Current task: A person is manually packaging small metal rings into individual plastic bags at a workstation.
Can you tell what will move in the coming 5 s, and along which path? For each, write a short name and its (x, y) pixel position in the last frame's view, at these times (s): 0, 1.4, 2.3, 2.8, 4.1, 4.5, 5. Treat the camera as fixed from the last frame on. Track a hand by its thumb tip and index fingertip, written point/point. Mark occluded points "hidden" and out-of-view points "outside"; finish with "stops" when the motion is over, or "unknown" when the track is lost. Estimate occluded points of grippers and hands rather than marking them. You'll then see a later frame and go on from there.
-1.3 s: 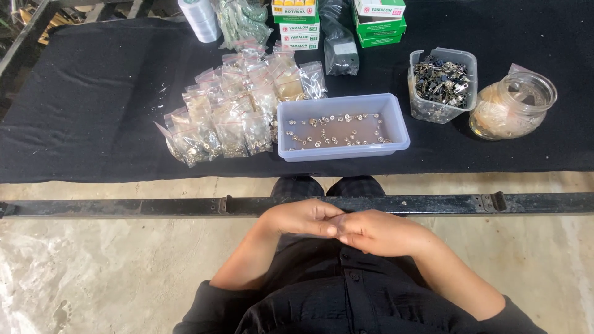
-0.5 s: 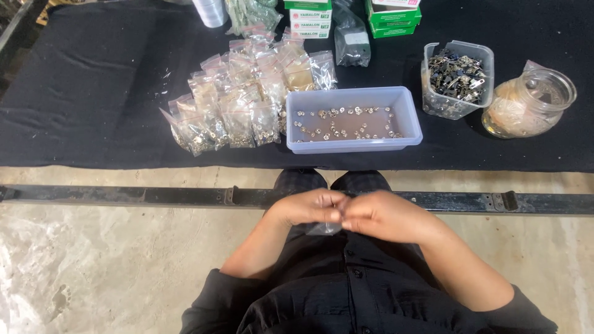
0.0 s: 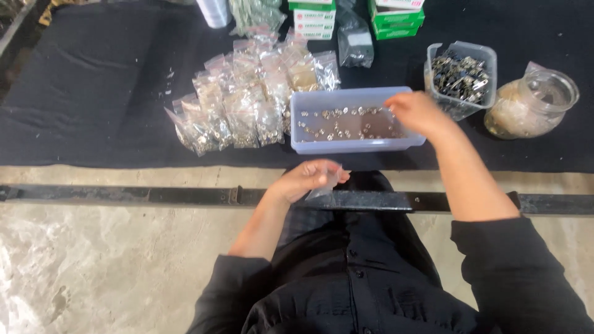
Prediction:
right hand: (393, 106)/(385, 104) (302, 129)/(301, 136) (357, 126)/(370, 140) (358, 101)/(358, 108) (369, 142)/(365, 137) (370, 143)/(366, 137) (376, 138)/(367, 137)

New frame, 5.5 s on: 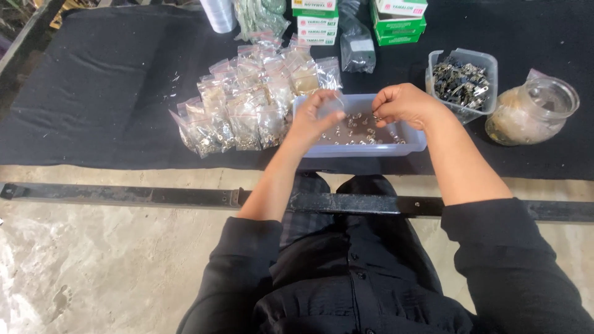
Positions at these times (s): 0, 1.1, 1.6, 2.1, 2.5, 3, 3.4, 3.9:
small clear zip bag: (330, 108) (339, 116) (319, 104) (310, 96) (311, 104) (322, 109) (336, 119) (336, 118)
pinch of small metal rings: (377, 117) (345, 106) hidden hidden hidden hidden hidden hidden
pinch of small metal rings: hidden hidden hidden hidden hidden hidden (367, 125) (342, 108)
left hand: (345, 120)/(337, 95) (355, 130)/(346, 109) (334, 104)/(321, 90) (321, 97)/(308, 83) (323, 105)/(311, 90) (335, 110)/(324, 96) (349, 129)/(340, 109) (348, 127)/(342, 109)
right hand: (376, 116)/(373, 108) (350, 107)/(343, 101) (359, 116)/(352, 113) (320, 142)/(320, 131) (351, 144)/(353, 144) (381, 147)/(369, 143) (368, 127)/(363, 122) (348, 113)/(339, 106)

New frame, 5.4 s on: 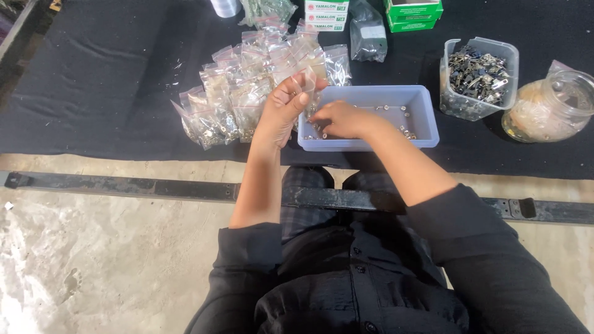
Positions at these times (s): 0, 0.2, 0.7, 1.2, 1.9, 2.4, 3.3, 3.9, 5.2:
small clear zip bag: (309, 90) (308, 95) (323, 99) (325, 102) (327, 103) (330, 99) (350, 107) (346, 109) (337, 99)
pinch of small metal rings: hidden hidden hidden hidden hidden (371, 136) (364, 96) (349, 102) hidden
left hand: (309, 94)/(310, 78) (310, 100)/(312, 80) (331, 106)/(331, 95) (333, 109)/(331, 103) (336, 107)/(335, 99) (339, 104)/(337, 97) (360, 119)/(358, 110) (362, 121)/(353, 105) (347, 106)/(345, 97)
right hand: (323, 131)/(312, 124) (323, 139)/(316, 132) (382, 131)/(379, 131) (368, 137)/(370, 139) (372, 139)/(363, 136) (373, 139)/(365, 130) (364, 94)/(360, 87) (360, 100)/(347, 95) (385, 145)/(381, 142)

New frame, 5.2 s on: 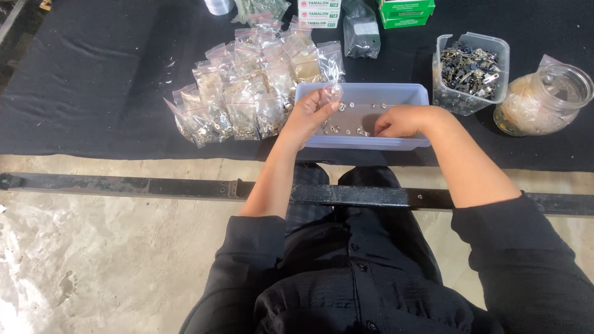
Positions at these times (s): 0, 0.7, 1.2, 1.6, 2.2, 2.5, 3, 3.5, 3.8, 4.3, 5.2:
small clear zip bag: (330, 96) (334, 100) (343, 105) (343, 106) (346, 110) (342, 107) (347, 108) (393, 57) (343, 58) (335, 65) (335, 65)
pinch of small metal rings: hidden (367, 124) (361, 97) (348, 100) hidden hidden hidden hidden hidden hidden hidden
left hand: (340, 103)/(338, 94) (345, 107)/(343, 95) (355, 119)/(346, 99) (352, 118)/(346, 101) (350, 117)/(347, 104) (344, 118)/(344, 105) (349, 118)/(349, 112) (294, 144)/(269, 119) (296, 151)/(277, 125) (304, 158)/(291, 125) (305, 162)/(291, 130)
right hand: (379, 142)/(375, 139) (373, 125)/(365, 123) (369, 99)/(361, 93) (355, 98)/(346, 94) (364, 106)/(347, 103) (350, 99)/(350, 101) (356, 104)/(354, 101) (406, 51)/(402, 48) (359, 51)/(357, 51) (355, 70)/(352, 53) (364, 108)/(369, 138)

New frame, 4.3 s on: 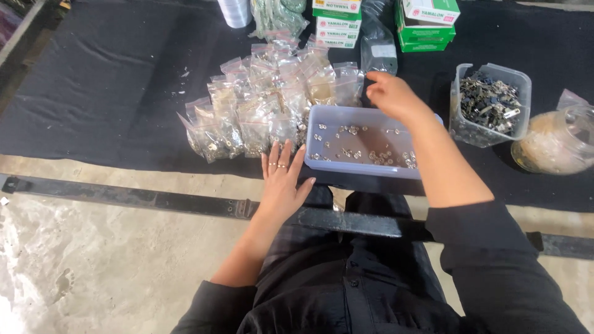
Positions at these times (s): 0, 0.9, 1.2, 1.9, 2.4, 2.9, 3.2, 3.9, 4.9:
small clear zip bag: hidden hidden hidden hidden hidden hidden hidden (579, 116) (360, 205)
left hand: (314, 181)/(302, 148) (314, 185)/(302, 153) (314, 185)/(301, 153) (311, 184)/(298, 153) (311, 185)/(297, 152) (313, 183)/(299, 152) (311, 183)/(298, 152) (310, 181)/(297, 152) (359, 183)/(384, 167)
right hand: (370, 94)/(369, 76) (379, 136)/(381, 164) (348, 138)/(346, 161) (350, 119)/(344, 137) (379, 145)/(377, 148) (590, 136)/(569, 130) (553, 135)/(565, 132) (569, 133)/(569, 115) (384, 236)/(381, 230)

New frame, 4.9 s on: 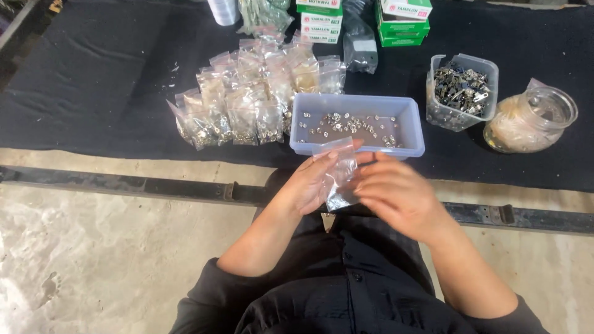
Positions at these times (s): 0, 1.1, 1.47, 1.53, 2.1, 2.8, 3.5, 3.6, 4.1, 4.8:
small clear zip bag: (338, 173) (347, 183) (343, 201) (342, 204) (335, 233) (324, 190) (326, 184) stops
left hand: (336, 153)/(361, 141) (351, 191)/(345, 191) (352, 234)/(354, 223) (354, 240)/(360, 223) (344, 258)/(343, 246) (327, 186)/(341, 174) (327, 178)/(338, 165) stops
right hand: (359, 199)/(356, 194) (357, 186)/(355, 186) (347, 231)/(336, 228) (346, 235)/(338, 236) (351, 249)/(339, 249) (377, 131)/(374, 131) (325, 125)/(324, 128) (318, 120)/(314, 116) (326, 148)/(325, 149) (361, 127)/(352, 129)

